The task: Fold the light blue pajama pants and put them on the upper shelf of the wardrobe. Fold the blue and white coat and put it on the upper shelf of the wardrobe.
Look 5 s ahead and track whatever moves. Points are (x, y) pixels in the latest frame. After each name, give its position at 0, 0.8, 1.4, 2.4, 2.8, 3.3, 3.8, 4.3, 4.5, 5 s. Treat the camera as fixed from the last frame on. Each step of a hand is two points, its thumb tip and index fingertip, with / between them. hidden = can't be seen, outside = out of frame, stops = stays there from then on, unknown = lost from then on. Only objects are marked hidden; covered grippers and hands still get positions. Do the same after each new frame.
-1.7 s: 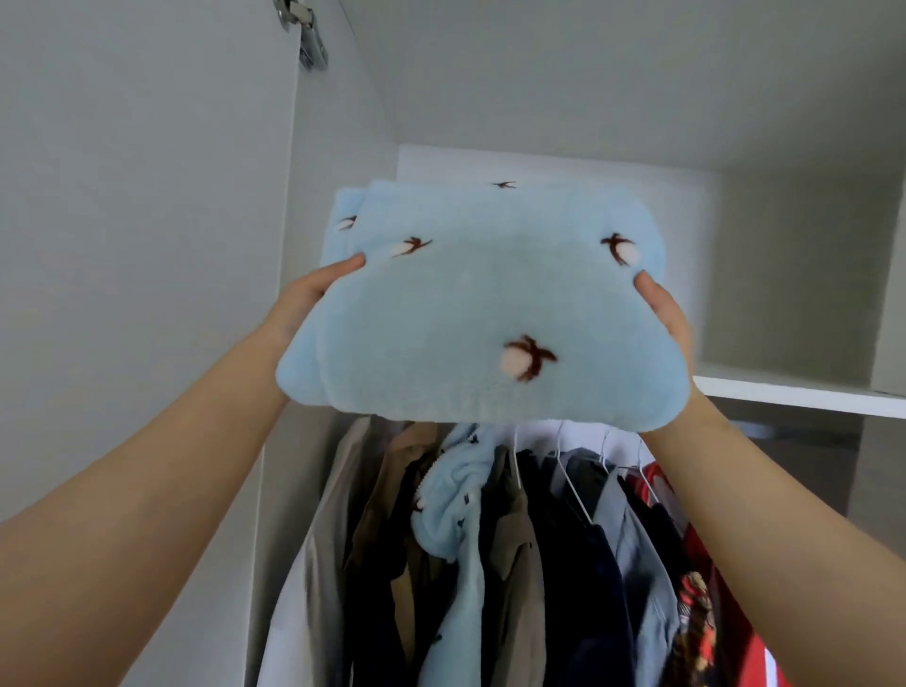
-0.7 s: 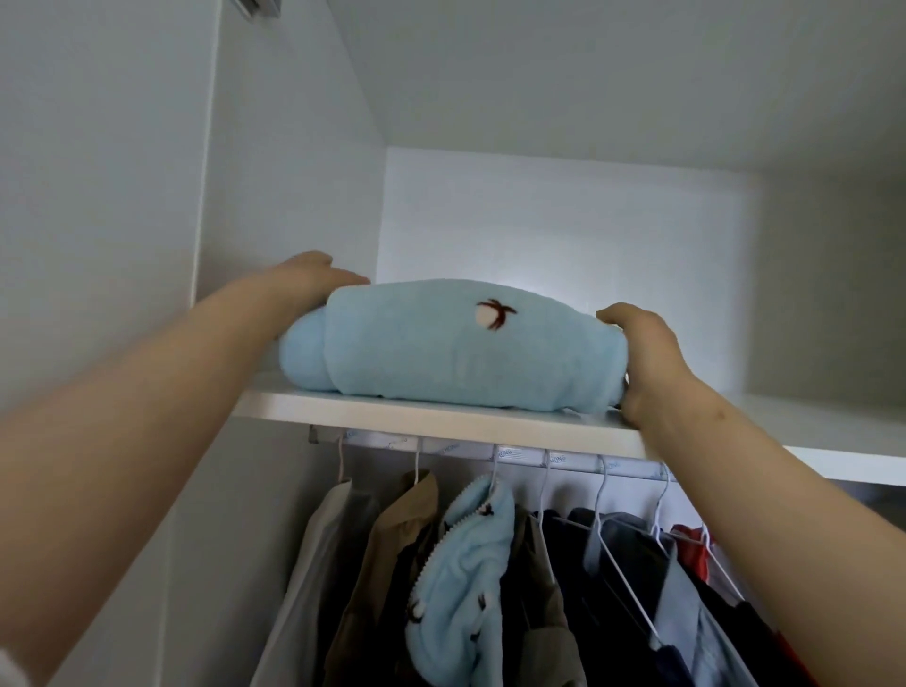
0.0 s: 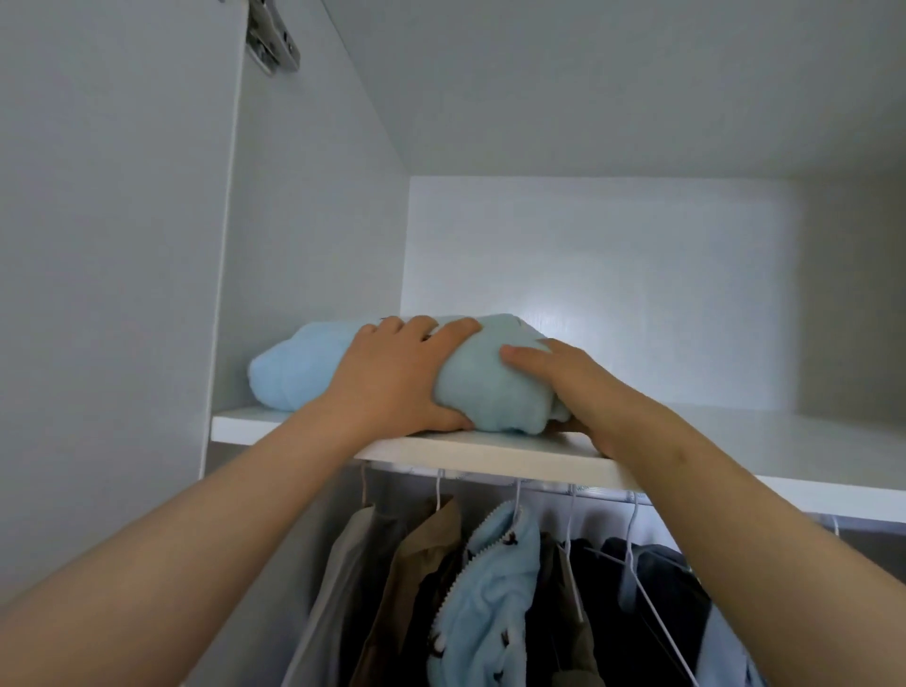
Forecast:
folded light blue pajama pants: (432, 371) (404, 369) (372, 370) hidden hidden hidden hidden hidden hidden hidden
left hand: (479, 412)/(479, 312) (446, 402)/(442, 322) (391, 491)/(382, 416) unknown
right hand: (500, 343)/(499, 350) (478, 341)/(504, 321) (467, 420)/(492, 384) unknown

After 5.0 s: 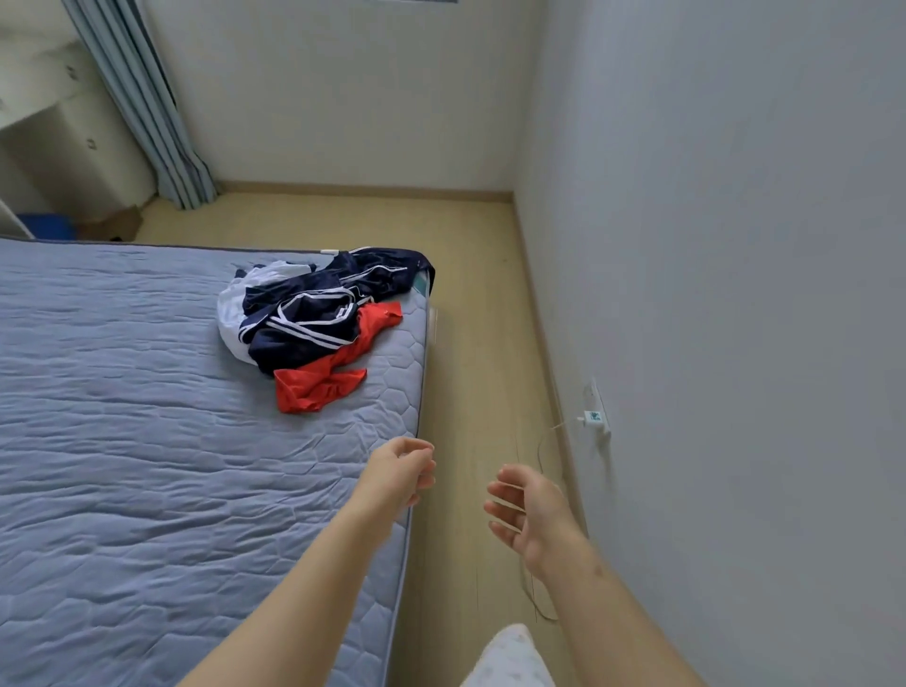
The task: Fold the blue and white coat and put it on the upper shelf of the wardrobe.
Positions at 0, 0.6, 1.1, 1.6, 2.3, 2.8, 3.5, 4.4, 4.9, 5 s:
navy top with white trim: (300, 331) (300, 331) (300, 331) (300, 331) (300, 331) (300, 331) (311, 315) (325, 268) (312, 224) (314, 225)
left hand: (425, 452)/(435, 450) (456, 262)/(461, 260) (380, 221)/(385, 218) (337, 195)/(341, 194) (328, 227)/(330, 222) (335, 275)/(328, 292) (336, 289)/(332, 289) (289, 234)/(286, 223) (285, 203)/(284, 190) (297, 205)/(293, 192)
right hand: (498, 473)/(495, 478) (506, 289)/(506, 286) (423, 225)/(422, 224) (375, 190)/(374, 190) (357, 217)/(356, 210) (362, 268)/(359, 267) (358, 266)/(356, 264) (341, 242)/(333, 242) (324, 214)/(324, 210) (320, 211)/(322, 215)

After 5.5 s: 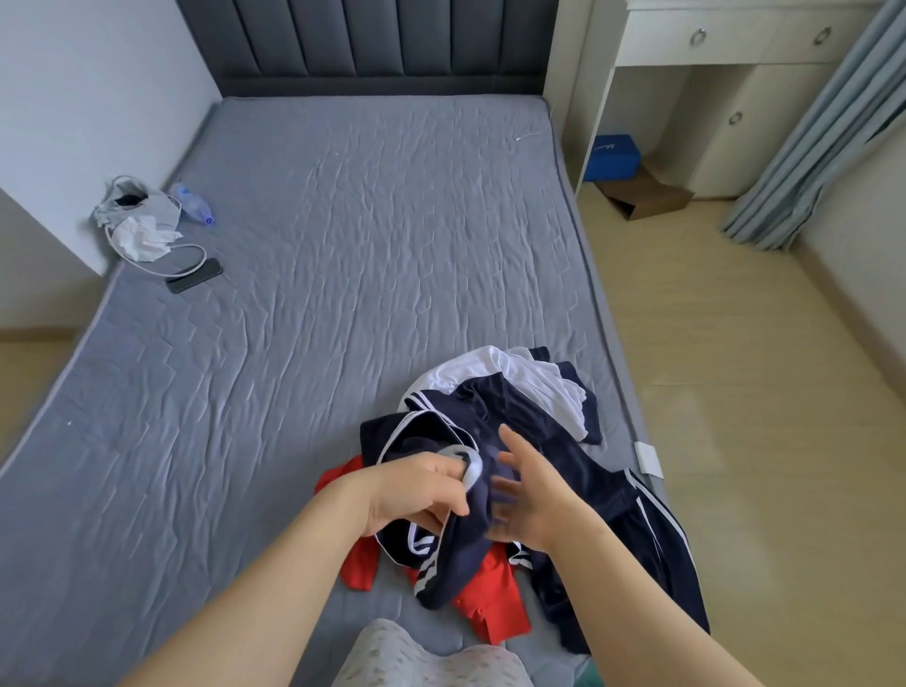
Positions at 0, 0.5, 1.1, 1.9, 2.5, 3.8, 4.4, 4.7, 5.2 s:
blue and white zip jacket: (503, 370) (503, 370) (503, 370) (484, 374) (470, 385) (213, 460) (165, 531) (198, 533) (225, 541)
navy top with white trim: (446, 503) (452, 501) (449, 511) outside stops
left hand: (465, 506)/(472, 504) (430, 427)/(439, 454) (453, 455)/(460, 443) (423, 431)/(408, 427) (416, 352)/(420, 359) (7, 321)/(8, 321) (78, 528)/(101, 404) (135, 444)/(124, 447) (178, 452)/(170, 443)
right hand: (485, 438)/(474, 465) (503, 484)/(466, 449) (517, 473)/(509, 471) (480, 479)/(475, 474) (483, 447)/(479, 420) (78, 357)/(50, 384) (110, 493)/(128, 468) (177, 430)/(166, 425) (206, 448)/(188, 451)

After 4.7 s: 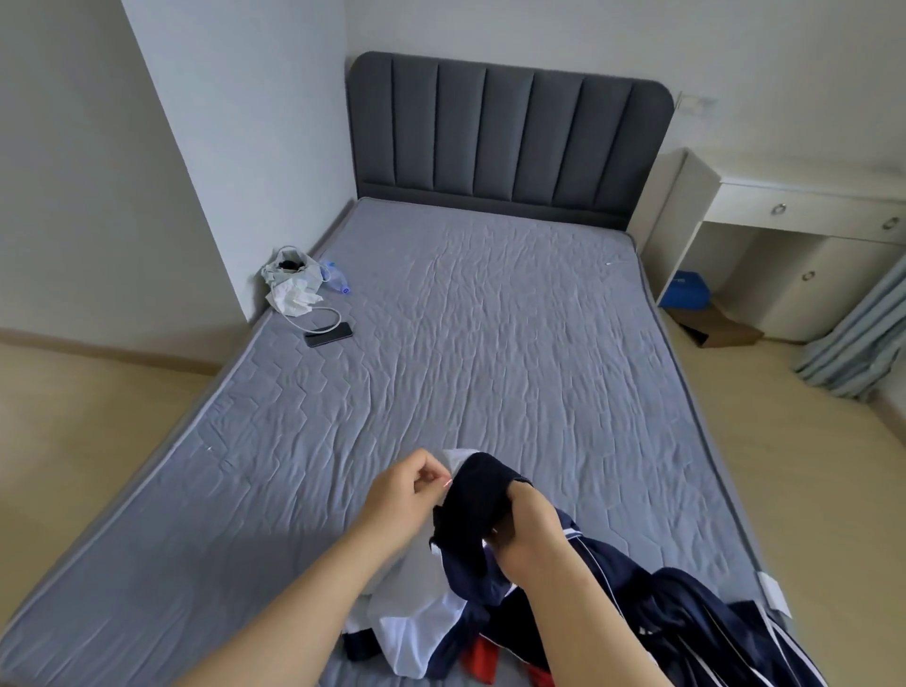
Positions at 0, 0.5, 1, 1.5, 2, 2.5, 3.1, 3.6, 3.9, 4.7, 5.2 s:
blue and white zip jacket: (432, 574) (465, 591) (457, 547) (469, 489) (446, 387) (369, 368) (234, 424) (194, 443) (144, 422) (272, 459) (329, 450)
left hand: (444, 476)/(449, 476) (459, 490)/(469, 481) (463, 424)/(478, 409) (473, 419)/(489, 339) (429, 318)/(442, 301) (301, 247)/(317, 261) (173, 325)/(192, 330) (159, 369)/(172, 371) (119, 321)/(106, 336) (270, 354)/(261, 367) (323, 432)/(331, 409)
right hand: (471, 470)/(468, 465) (512, 491)/(490, 490) (494, 467)/(529, 420) (484, 339)/(479, 349) (471, 313)/(465, 299) (447, 267)/(430, 281) (344, 350)/(343, 379) (323, 388)/(304, 405) (305, 365)/(292, 393) (371, 387)/(364, 400) (364, 432)/(385, 407)

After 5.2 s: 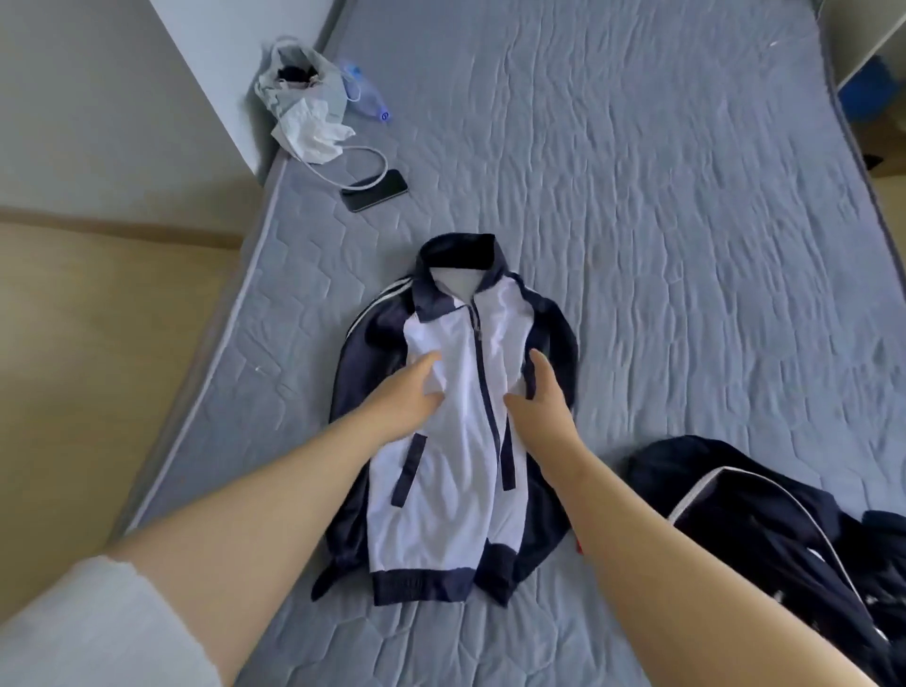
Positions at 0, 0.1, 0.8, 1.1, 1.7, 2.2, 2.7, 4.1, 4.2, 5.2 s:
blue and white zip jacket: (456, 422) (456, 422) (462, 427) (465, 430) (480, 449) (471, 436) (416, 427) (407, 435) (437, 431) (469, 423)
left hand: (439, 388)/(439, 345) (440, 446)/(440, 410) (394, 601)/(423, 546) (408, 589)/(404, 554) (361, 592)/(361, 586) (346, 554)/(311, 591) (195, 528)/(204, 495) (435, 319)/(437, 294) (444, 340)/(438, 324) (392, 362)/(392, 362)
right hand: (511, 393)/(532, 344) (512, 443)/(518, 404) (506, 581)/(495, 540) (532, 579)/(522, 581) (643, 593)/(633, 604) (567, 607)/(557, 612) (368, 566)/(357, 566) (441, 558)/(432, 556) (462, 553)/(452, 549) (392, 471)/(394, 453)

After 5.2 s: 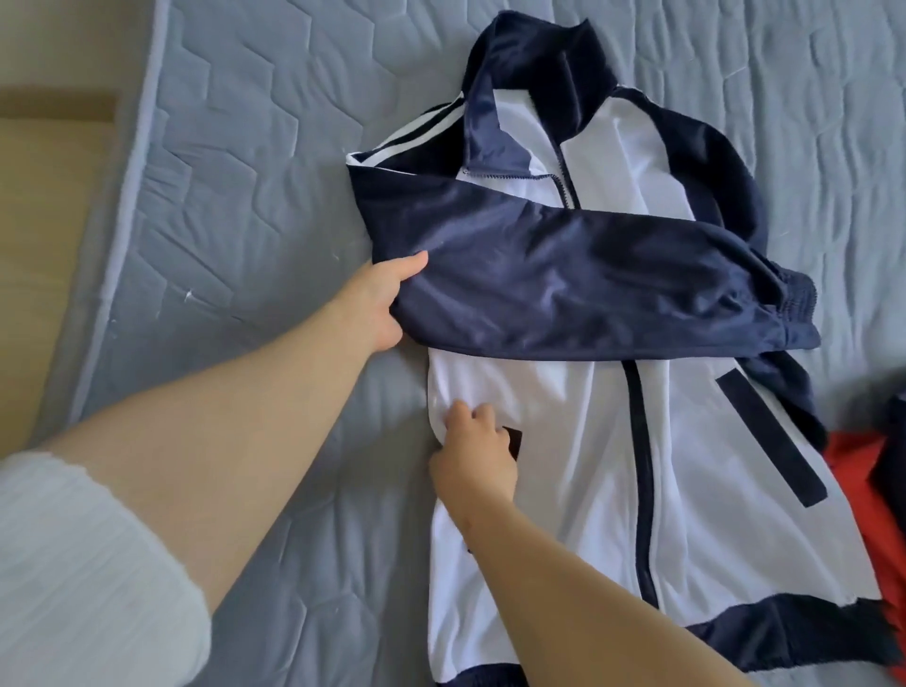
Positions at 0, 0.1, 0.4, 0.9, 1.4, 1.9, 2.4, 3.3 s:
blue and white zip jacket: (609, 361) (605, 360) (490, 385) (464, 393) (462, 398) (460, 401) (471, 407) (589, 513)
left hand: (434, 259)/(433, 259) (421, 254)/(417, 252) (285, 275)/(244, 266) (311, 513)/(295, 492) outside/(289, 683) (422, 620)/(400, 523) (494, 597)/(482, 532) (505, 419)/(503, 377)
right hand: (456, 450)/(453, 417) (451, 452)/(432, 448) (305, 501)/(301, 508) (400, 573)/(387, 552) outside/(501, 645) (664, 636)/(693, 592) (711, 568)/(712, 568) unknown

